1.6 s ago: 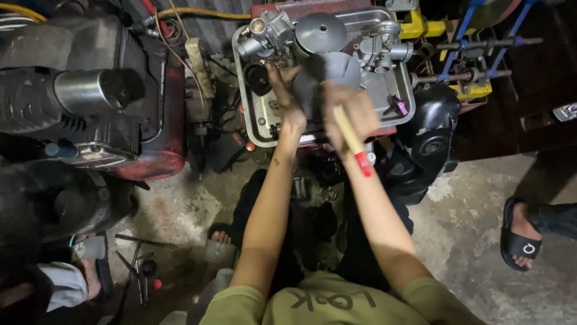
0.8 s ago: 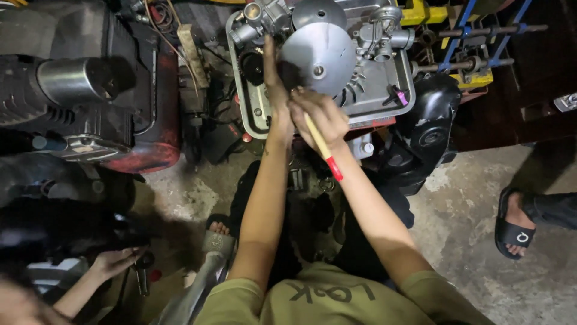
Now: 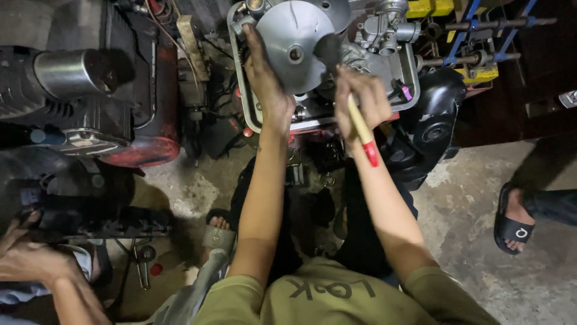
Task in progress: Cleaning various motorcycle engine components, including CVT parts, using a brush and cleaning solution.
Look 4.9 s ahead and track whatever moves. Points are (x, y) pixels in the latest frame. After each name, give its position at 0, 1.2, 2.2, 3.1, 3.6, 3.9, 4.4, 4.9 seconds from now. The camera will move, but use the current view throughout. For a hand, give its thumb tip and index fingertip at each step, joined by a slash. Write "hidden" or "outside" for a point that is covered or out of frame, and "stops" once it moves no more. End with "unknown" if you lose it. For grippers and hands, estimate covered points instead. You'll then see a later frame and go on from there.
wooden paintbrush with red tip: (352, 104) (323, 124) (380, 100) (364, 106) (340, 112) (363, 97) (367, 92) (348, 98)
smooth grey variator pulley: (295, 50) (306, 52) (326, 67) (328, 73) (338, 67) (334, 74) (331, 75) (294, 43)
left hand: (247, 36)/(258, 25) (261, 35)/(264, 24) (292, 33)/(308, 27) (304, 33)/(318, 55) (311, 35)/(327, 49) (281, 53)/(279, 32) (283, 45)/(324, 49) (263, 30)/(270, 16)
right hand: (337, 81)/(338, 77) (313, 108)/(313, 102) (380, 62)/(375, 72) (358, 80)/(356, 79) (335, 90)/(334, 87) (355, 81)/(357, 72) (357, 64)/(358, 64) (337, 81)/(334, 80)

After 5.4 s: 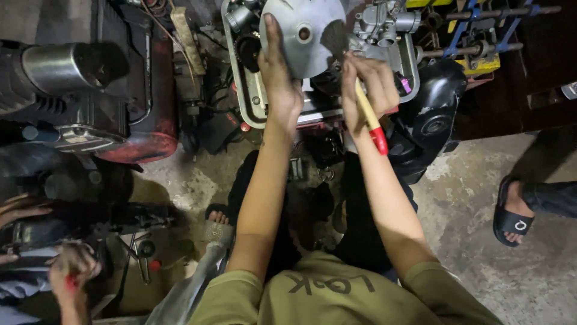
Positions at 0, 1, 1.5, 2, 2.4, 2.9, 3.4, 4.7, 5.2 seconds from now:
wooden paintbrush with red tip: (359, 90) (358, 94) (346, 101) (343, 100) (367, 89) (349, 106) (359, 108) (341, 109) (342, 106)
smooth grey variator pulley: (304, 34) (314, 31) (303, 30) (308, 31) (315, 32) (308, 46) (300, 48) (305, 46) (320, 61)
left hand: (268, 24)/(271, 20) (279, 28)/(283, 15) (271, 29)/(273, 15) (276, 28)/(281, 16) (282, 25)/(292, 16) (266, 26)/(276, 19) (254, 28)/(261, 17) (268, 20)/(287, 29) (302, 25)/(304, 57)
right hand: (347, 61)/(346, 64) (351, 66)/(351, 68) (338, 75)/(339, 73) (333, 77)/(332, 80) (360, 59)/(358, 64) (342, 88)/(340, 81) (355, 89)/(354, 85) (332, 84)/(332, 91) (337, 74)/(343, 91)

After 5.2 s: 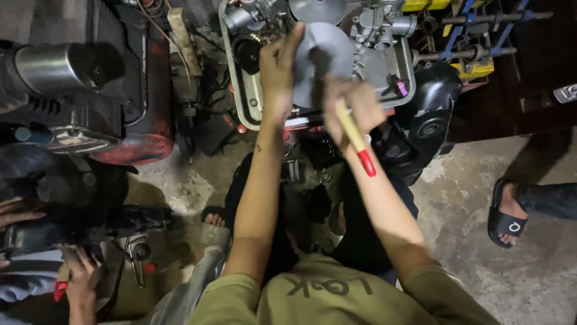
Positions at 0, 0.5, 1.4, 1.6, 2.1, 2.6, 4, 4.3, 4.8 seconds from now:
wooden paintbrush with red tip: (341, 108) (340, 112) (351, 105) (312, 131) (365, 99) (373, 92) (320, 118) (340, 109) (357, 102)
smooth grey variator pulley: (318, 63) (316, 61) (296, 52) (282, 48) (324, 87) (321, 84) (299, 53) (292, 44) (295, 46)
left hand: (301, 28)/(303, 59) (291, 26)/(306, 40) (255, 31)/(255, 20) (239, 31)/(253, 21) (317, 41)/(327, 47) (277, 42)/(273, 19) (266, 22)/(281, 37) (246, 30)/(248, 23) (246, 32)/(249, 19)
right hand: (335, 77)/(342, 94) (336, 83)/(332, 91) (346, 78)/(342, 85) (306, 106)/(304, 109) (357, 69)/(352, 78) (362, 60)/(358, 67) (307, 101)/(304, 99) (330, 85)/(328, 93) (349, 69)/(344, 79)

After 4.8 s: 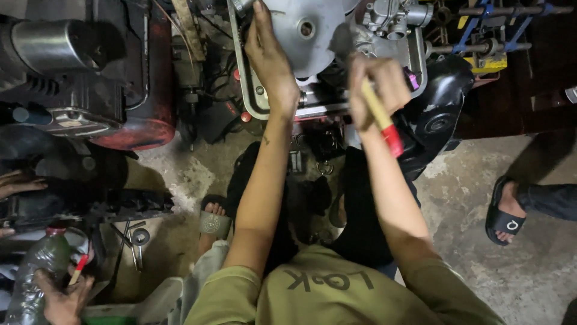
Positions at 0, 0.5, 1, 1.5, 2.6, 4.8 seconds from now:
wooden paintbrush with red tip: (368, 92) (422, 50) (354, 69) (362, 63) (460, 47) (451, 42)
smooth grey variator pulley: (306, 30) (239, 25) (238, 50) (252, 27) (260, 42) (294, 23)
finned silver drive face pulley: (357, 49) (357, 49) (347, 53) (356, 52) (414, 48) (413, 40)
left hand: (256, 12)/outside (189, 11)/outside (219, 25)/(199, 19) (224, 16)/outside (237, 22)/(230, 3) (274, 3)/outside
right hand: (361, 57)/(355, 67) (411, 28)/(404, 29) (335, 91)/(355, 57) (353, 82)/(362, 66) (438, 30)/(449, 42) (430, 26)/(439, 36)

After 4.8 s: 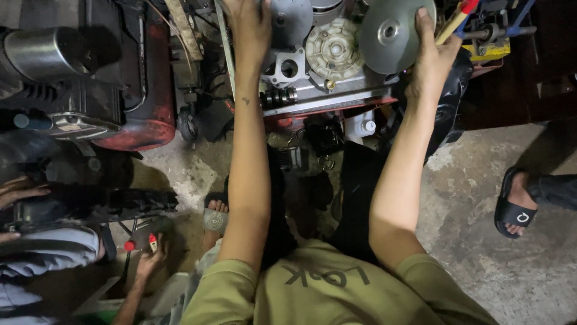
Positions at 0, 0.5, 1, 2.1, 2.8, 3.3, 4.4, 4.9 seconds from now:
wooden paintbrush with red tip: (448, 30) (399, 27) (343, 73) (329, 92) (344, 86) (314, 109) (366, 64) (387, 80)
smooth grey variator pulley: (282, 18) (264, 1) stops
finned silver drive face pulley: (391, 32) (331, 45) (325, 40) (337, 45) (309, 36) (294, 28) (322, 23) (311, 13)
left hand: outside (303, 5)/(317, 14) (265, 25)/(258, 9) (258, 40)/(267, 23) (229, 41)/(277, 17) (237, 13)/(259, 9) (270, 1)/outside (276, 6)/outside
right hand: (424, 14)/(437, 24) (388, 14)/(392, 23) (344, 50)/(336, 34) (321, 63)/(323, 64) (344, 62)/(340, 57) (315, 88)/(311, 78) (331, 50)/(352, 34) (375, 68)/(363, 58)

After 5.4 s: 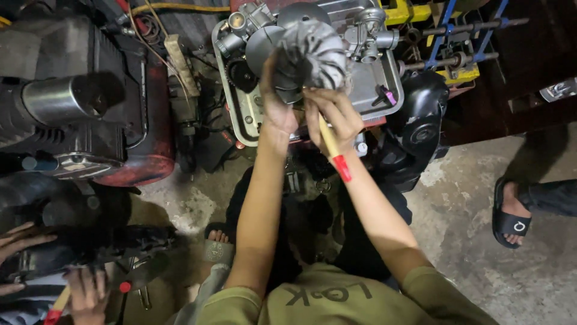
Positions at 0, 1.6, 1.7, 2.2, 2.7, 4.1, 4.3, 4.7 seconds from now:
wooden paintbrush with red tip: (322, 124) (422, 50) (393, 58) (421, 70) (460, 76) (398, 77) (404, 97) (391, 100)
finned silver drive face pulley: (310, 59) (308, 77) (308, 79) (315, 84) (317, 87) (321, 93) (317, 93) (315, 84)
left hand: (275, 57)/(296, 47) (282, 56)/(303, 54) (282, 56)/(303, 54) (290, 62)/(308, 60) (295, 60)/(319, 62) (307, 67)/(323, 63) (306, 65)/(325, 65) (294, 57)/(313, 60)
right hand: (319, 101)/(316, 102) (441, 43)/(409, 27) (423, 49)/(412, 24) (409, 44)/(437, 46) (447, 46)/(461, 52) (374, 56)/(375, 64) (373, 73)/(373, 74) (351, 85)/(347, 91)

